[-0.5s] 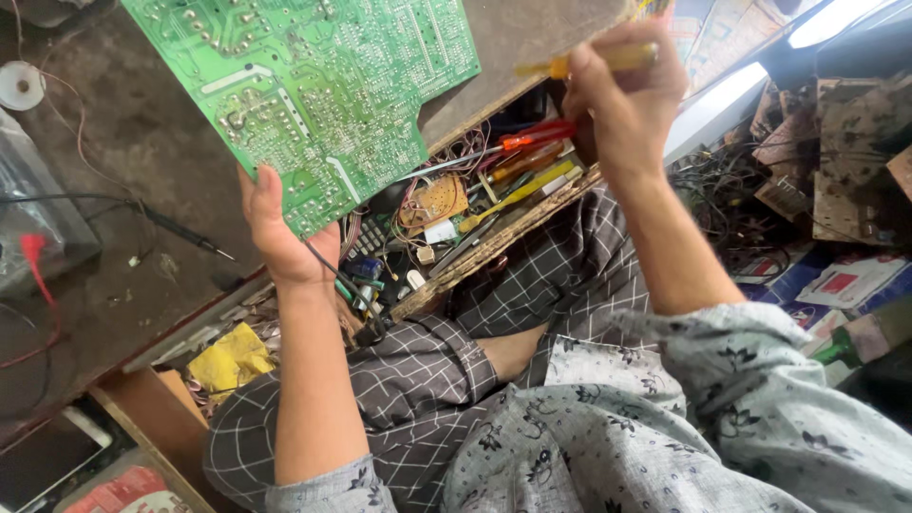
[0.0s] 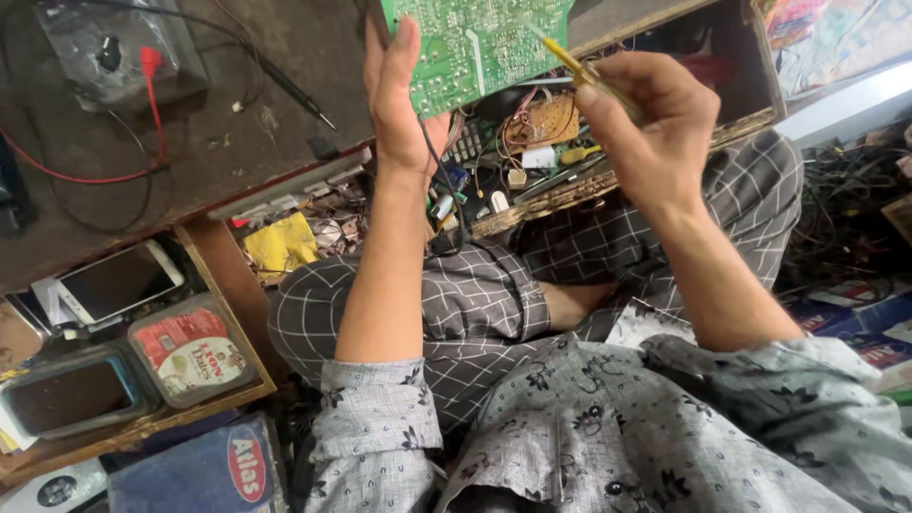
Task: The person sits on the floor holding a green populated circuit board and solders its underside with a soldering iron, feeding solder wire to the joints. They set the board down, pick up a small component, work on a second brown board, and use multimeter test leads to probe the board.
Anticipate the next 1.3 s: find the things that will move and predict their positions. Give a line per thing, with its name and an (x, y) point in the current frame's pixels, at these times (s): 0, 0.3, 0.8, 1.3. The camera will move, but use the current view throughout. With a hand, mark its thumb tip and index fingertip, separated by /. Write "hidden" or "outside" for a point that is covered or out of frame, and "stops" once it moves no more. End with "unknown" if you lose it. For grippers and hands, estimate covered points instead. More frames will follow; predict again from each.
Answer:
yellow screwdriver: (587, 76) (562, 59) (553, 61) (549, 60)
right hand: (589, 93)/(599, 75) (577, 67)/(575, 65) (565, 63)/(562, 63) (565, 65)/(561, 62)

